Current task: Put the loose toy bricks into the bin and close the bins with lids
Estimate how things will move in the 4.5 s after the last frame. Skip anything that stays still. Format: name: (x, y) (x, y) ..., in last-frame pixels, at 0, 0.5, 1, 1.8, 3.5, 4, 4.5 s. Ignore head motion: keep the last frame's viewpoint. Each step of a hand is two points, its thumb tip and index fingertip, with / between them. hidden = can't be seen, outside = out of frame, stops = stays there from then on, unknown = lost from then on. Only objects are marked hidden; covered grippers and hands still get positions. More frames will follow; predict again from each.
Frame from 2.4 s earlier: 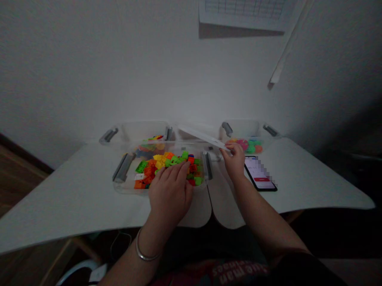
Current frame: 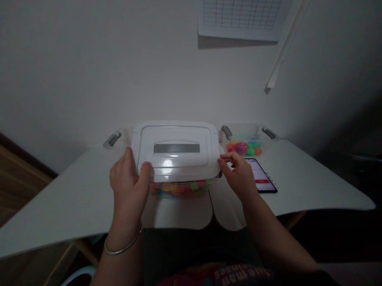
clear bin of toy bricks: (179, 183) (179, 183) (186, 182) stops
white lid with gray handle: (177, 149) (180, 160) (189, 161) stops
left hand: (147, 163)/(136, 146) (151, 164)/(145, 155) (152, 169)/(151, 160) (151, 173)/(149, 161) (159, 171)/(165, 163) (156, 174)/(152, 158) (176, 179)/(179, 163)
right hand: (219, 159)/(220, 160) (220, 164)/(219, 166) (227, 163)/(222, 157) (224, 164)/(223, 158) (223, 168)/(219, 154) (225, 168)/(224, 154) (237, 153)/(227, 150)

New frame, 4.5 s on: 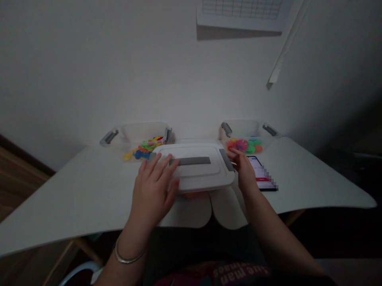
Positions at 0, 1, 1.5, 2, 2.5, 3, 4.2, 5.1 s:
clear bin of toy bricks: (189, 182) (170, 181) (171, 181) (171, 181) (175, 182) (189, 180) (200, 173) (201, 159)
white lid with gray handle: (190, 163) (170, 163) (171, 162) (171, 163) (174, 163) (187, 170) (199, 169) (200, 154)
white lid with gray handle: hidden (202, 147) (202, 147) (205, 146) (212, 129) (203, 146) (202, 144) (204, 135)
white lid with gray handle: hidden hidden hidden hidden (210, 135) (202, 158) (202, 162) hidden
left hand: (177, 179)/(179, 163) (180, 193)/(171, 166) (175, 183)/(169, 165) (175, 182)/(169, 165) (178, 182)/(174, 167) (185, 179)/(185, 161) (187, 174)/(181, 152) (164, 151)/(165, 137)
right hand: (240, 152)/(228, 149) (207, 168)/(199, 160) (221, 162)/(219, 161) (222, 153)/(223, 153) (240, 144)/(239, 145) (234, 165)/(237, 166) (214, 173)/(206, 161) (201, 162)/(209, 147)

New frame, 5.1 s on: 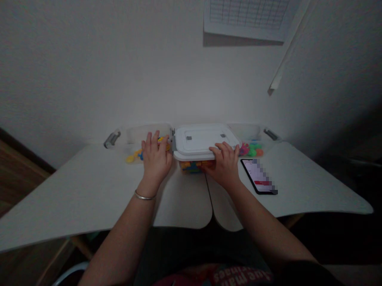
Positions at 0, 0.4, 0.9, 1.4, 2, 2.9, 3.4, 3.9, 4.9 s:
clear bin of toy bricks: (203, 160) (204, 160) (203, 154) (202, 151) stops
clear bin of colorful toy gears: (143, 144) (141, 145) (137, 153) (131, 164) (147, 180) (177, 182) (181, 180) (186, 181) (188, 199)
white lid with gray handle: (206, 137) (206, 137) (204, 132) (203, 130) (205, 130) (203, 131) (204, 128) (201, 128) (184, 171)
left hand: (167, 152)/(168, 138) (157, 146)/(156, 145) (151, 153)/(150, 151) (148, 164)/(148, 162) (167, 190)/(170, 186) (181, 190)/(185, 174) (160, 184)/(160, 170) (163, 187)/(148, 162) (146, 182)/(139, 166)
right hand: (202, 164)/(210, 149) (200, 164)/(210, 149) (201, 156)/(206, 142) (203, 152)/(205, 138) (215, 143)/(211, 138) (214, 140)/(213, 139) (215, 138)/(214, 137) (221, 147)/(216, 145) (227, 190)/(250, 156)

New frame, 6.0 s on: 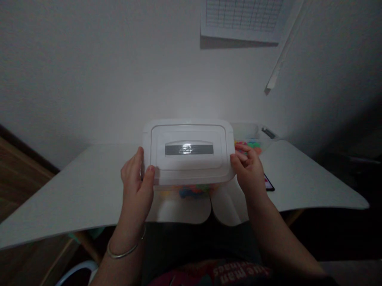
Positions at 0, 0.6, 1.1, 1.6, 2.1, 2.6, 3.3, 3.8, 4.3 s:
clear bin of colorful toy gears: (185, 188) (185, 188) (188, 187) (189, 187) (189, 187) (189, 187) (191, 186) (188, 186) (163, 182)
white lid with gray handle: (189, 150) (189, 160) (190, 163) (191, 165) (190, 166) (190, 166) (192, 166) (189, 165) (160, 164)
left hand: (151, 167)/(142, 149) (154, 167)/(153, 158) (154, 169)/(154, 162) (151, 171)/(151, 164) (154, 173)/(148, 159) (155, 173)/(150, 157) (161, 175)/(157, 155) (167, 177)/(172, 163) (180, 179)/(183, 169)
right hand: (231, 154)/(234, 146) (229, 163)/(224, 157) (230, 163)/(226, 162) (226, 163)/(228, 163) (227, 163)/(225, 153) (224, 167)/(223, 150) (221, 167)/(218, 150) (228, 164)/(230, 148) (201, 163)/(206, 148)

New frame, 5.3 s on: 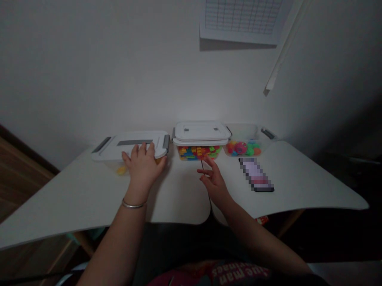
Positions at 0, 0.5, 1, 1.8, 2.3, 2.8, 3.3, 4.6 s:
clear bin of colorful toy gears: (136, 158) (142, 148) (147, 146) (143, 147) stops
white lid with gray handle: (135, 143) (142, 134) stops
clear bin of colorful balls: (246, 141) (246, 141) (246, 141) (243, 141) (253, 141) (260, 149) (231, 161) (190, 172)
left hand: (165, 156)/(153, 144) (167, 150)/(159, 136) (171, 153)/(162, 135) (173, 160)/(174, 143) (171, 159)/(171, 143) (172, 159)/(169, 142) (172, 157)/(172, 144) (159, 156)/(168, 145)
right hand: (201, 176)/(206, 156) (204, 175)/(204, 160) (208, 172)/(208, 161) (232, 145)/(233, 141) (243, 145)/(243, 141) (244, 158)/(242, 155) (213, 179)/(207, 176) (200, 157)/(199, 152)

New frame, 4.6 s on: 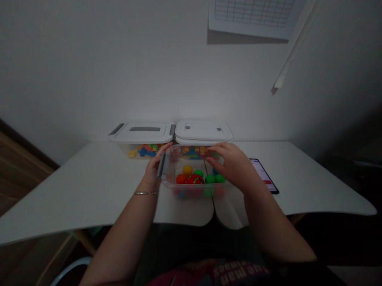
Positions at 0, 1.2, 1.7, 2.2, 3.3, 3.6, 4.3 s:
white lid with gray handle: (203, 129) (205, 131) (186, 157) (206, 139) (205, 162) (204, 162) (205, 165)
left hand: (163, 155)/(172, 143) (161, 151)/(159, 141) (155, 158)/(148, 154) (165, 163)/(153, 145) (169, 168)/(170, 166) (171, 161)/(172, 158) (171, 159)/(169, 160)
right hand: (207, 157)/(206, 151) (239, 145)/(240, 146) (239, 159)/(240, 153) (246, 153)/(256, 144) (242, 164)/(244, 167) (239, 160)/(239, 161) (237, 159)/(237, 159)

